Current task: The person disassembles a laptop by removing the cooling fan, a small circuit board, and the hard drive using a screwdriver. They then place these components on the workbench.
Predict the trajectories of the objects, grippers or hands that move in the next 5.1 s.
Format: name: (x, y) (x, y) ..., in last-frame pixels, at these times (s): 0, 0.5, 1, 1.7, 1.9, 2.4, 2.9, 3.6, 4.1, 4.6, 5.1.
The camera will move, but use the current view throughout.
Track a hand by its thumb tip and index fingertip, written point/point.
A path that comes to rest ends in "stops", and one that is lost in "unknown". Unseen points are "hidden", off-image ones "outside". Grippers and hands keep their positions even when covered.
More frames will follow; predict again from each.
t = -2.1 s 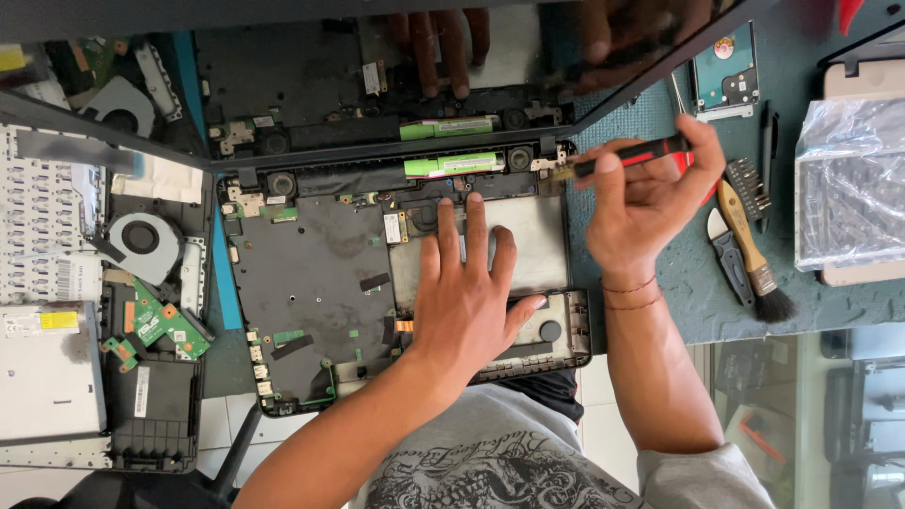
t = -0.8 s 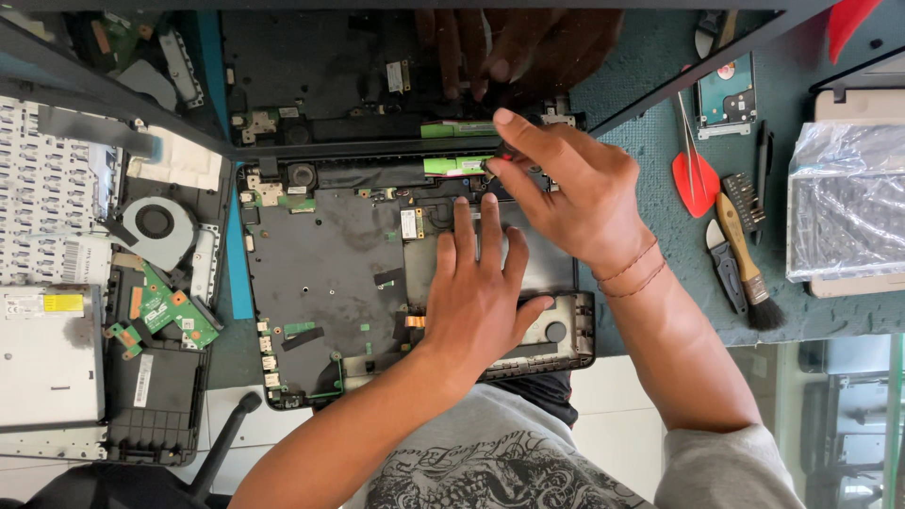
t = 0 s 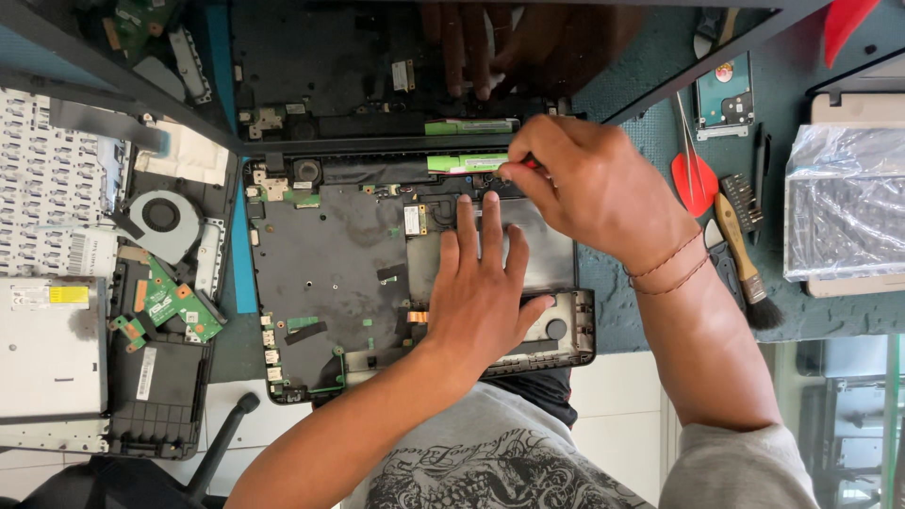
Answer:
red and black screwdriver: (526, 165) (519, 160) (510, 170) (510, 169) (518, 161) (508, 167) (527, 165) (526, 168) (528, 163) (536, 162) (605, 172)
right hand: (506, 167)/(523, 159) (505, 166)/(533, 155) (498, 184)/(521, 158) (524, 172)/(507, 162) (499, 170)/(533, 150) (512, 160)/(515, 148) (539, 169)/(522, 149) (549, 177)/(516, 154) (507, 169)/(538, 153) (561, 176)/(529, 148) (585, 160)/(601, 163)

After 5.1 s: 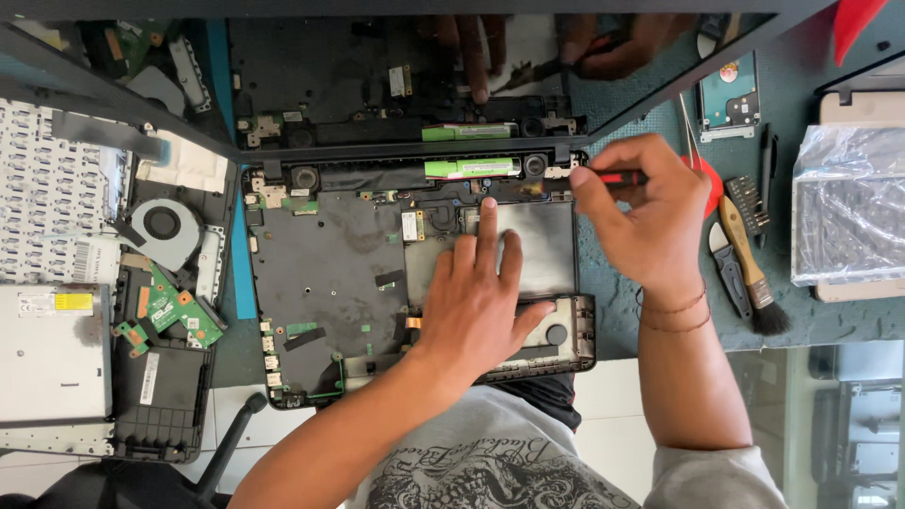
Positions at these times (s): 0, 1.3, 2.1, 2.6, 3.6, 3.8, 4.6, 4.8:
red and black screwdriver: (601, 178) (580, 299) (645, 246) (630, 241) (597, 231) stops
left hand: (549, 308)/(508, 234) (524, 312)/(538, 313) (510, 290)/(493, 259) (454, 256)/(430, 249) (448, 244)/(429, 222) (454, 241)/(428, 219) stops
right hand: (581, 166)/(597, 169) (579, 290)/(598, 286) (638, 248)/(657, 270) (576, 214)/(583, 213) (459, 204)/(457, 204) (471, 201)/(478, 201) (468, 196)/(466, 186) (467, 196)/(470, 189)

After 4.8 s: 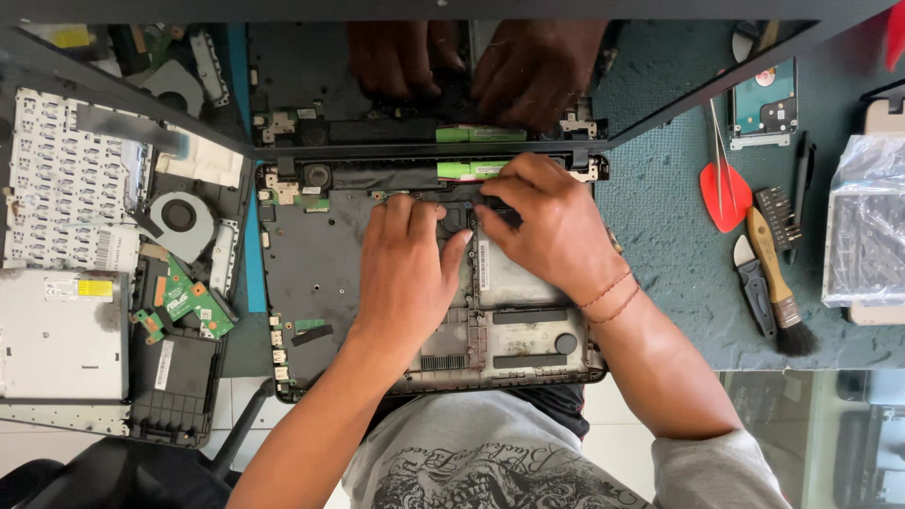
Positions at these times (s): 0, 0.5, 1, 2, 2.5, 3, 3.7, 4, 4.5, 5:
black plastic insulating sheet: (318, 276) (318, 276) (318, 276) (318, 276) (318, 276) (318, 276) (318, 276) (370, 293) (374, 294) (293, 281)
left hand: (465, 239)/(438, 219) (414, 247)/(372, 214) (426, 259)/(389, 228) (420, 220)/(420, 201) (409, 201)/(410, 205) (400, 196)/(401, 202) (373, 207)/(382, 194) (352, 205)/(365, 192) (360, 215)/(363, 203) (423, 268)/(401, 243)

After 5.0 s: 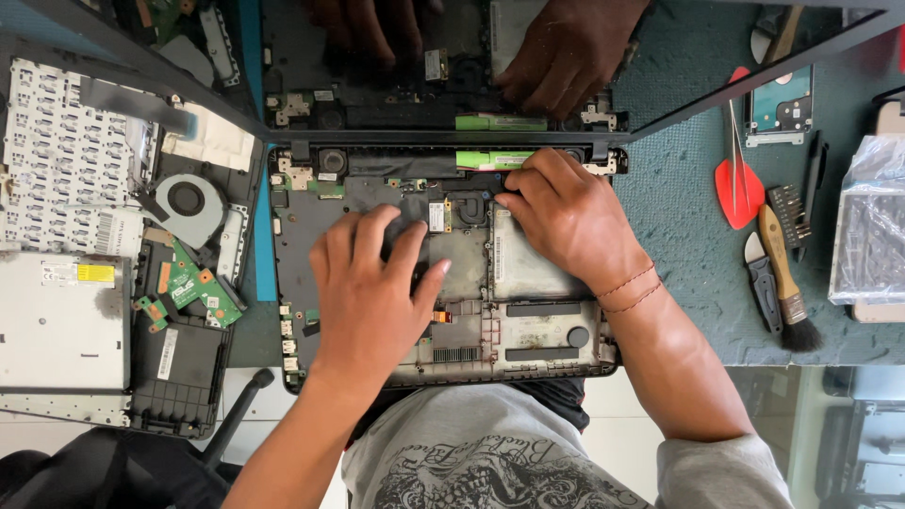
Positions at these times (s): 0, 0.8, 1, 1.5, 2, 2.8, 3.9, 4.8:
black plastic insulating sheet: (303, 271) (303, 271) (303, 271) (303, 271) (377, 284) (379, 285) (378, 285) (382, 292)
left hand: (439, 257)/(417, 231) (448, 248)/(428, 223) (453, 237)/(430, 211) (386, 220)/(352, 190) (382, 226)/(355, 179) (363, 227)/(363, 195) (334, 222)/(358, 242) (335, 242)/(360, 266)
right hand: (499, 190)/(507, 184) (580, 197)/(587, 183) (582, 204)/(590, 183) (536, 216)/(553, 196) (407, 229)/(408, 192) (417, 235)/(404, 187) (415, 230)/(388, 204) (454, 226)/(445, 138)

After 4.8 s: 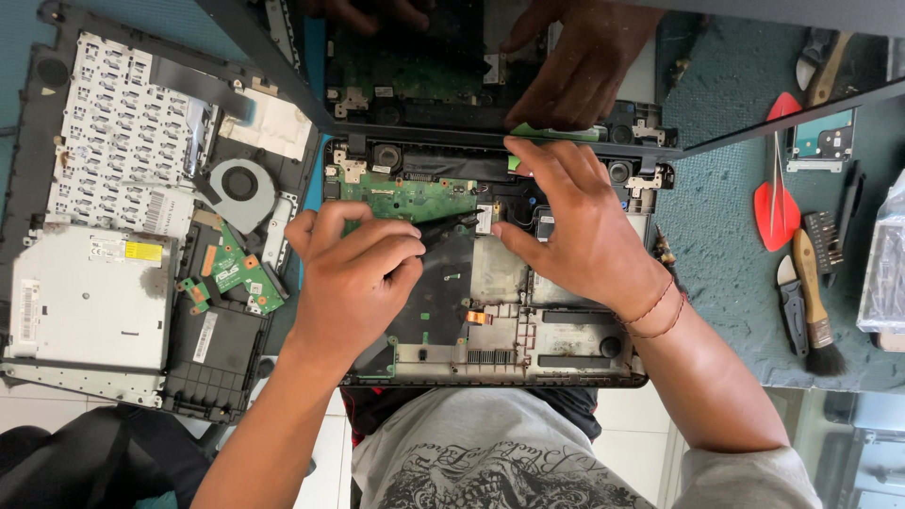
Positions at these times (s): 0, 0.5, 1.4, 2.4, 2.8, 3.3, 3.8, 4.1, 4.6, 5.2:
left hand: (392, 237)/(415, 262) (393, 237)/(414, 262) (469, 275)/(415, 256) (425, 229)/(408, 224) (423, 229)/(407, 224) (422, 224)/(426, 212) (426, 234)/(431, 197) (428, 232)/(430, 197) (427, 228)/(417, 206) (432, 225)/(411, 212)
right hand: (503, 229)/(508, 142) (545, 215)/(548, 160) (597, 191)/(605, 167) (498, 177)/(484, 168) (492, 176)/(485, 175) (596, 198)/(599, 181) (586, 204)/(611, 169) (575, 209)/(600, 173) (568, 219)/(612, 179) (565, 215)/(606, 175)

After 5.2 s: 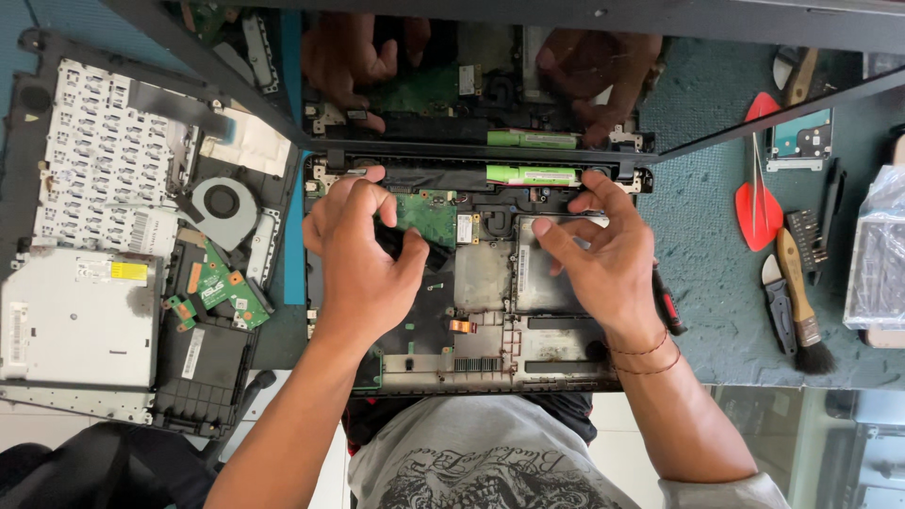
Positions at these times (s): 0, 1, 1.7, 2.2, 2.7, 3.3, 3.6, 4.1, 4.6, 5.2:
red and black screwdriver: (665, 300) (665, 300) (665, 300) (665, 300) (665, 300) (665, 300) (665, 300) (666, 279) (435, 254) (361, 169)
black plastic insulating sheet: (421, 304) (418, 306) (384, 316) (388, 316) (389, 311) (390, 316) (401, 316) (411, 320) (399, 318) (402, 307)
left hand: (412, 237)/(389, 225) (412, 235)/(387, 222) (376, 222)/(381, 223) (385, 250)/(376, 190) (381, 247)/(371, 194) (377, 240)/(354, 178) (373, 270)/(369, 268) (405, 306)/(396, 292) (382, 275)/(354, 236) (387, 270)/(360, 230)
right hand: (544, 222)/(585, 181) (562, 215)/(587, 179) (456, 182)/(457, 179) (465, 179)/(463, 183) (458, 179)/(457, 181) (579, 207)/(588, 191) (652, 282)/(676, 267) (658, 287)/(672, 283) (434, 256)/(443, 229) (369, 174)/(365, 133)

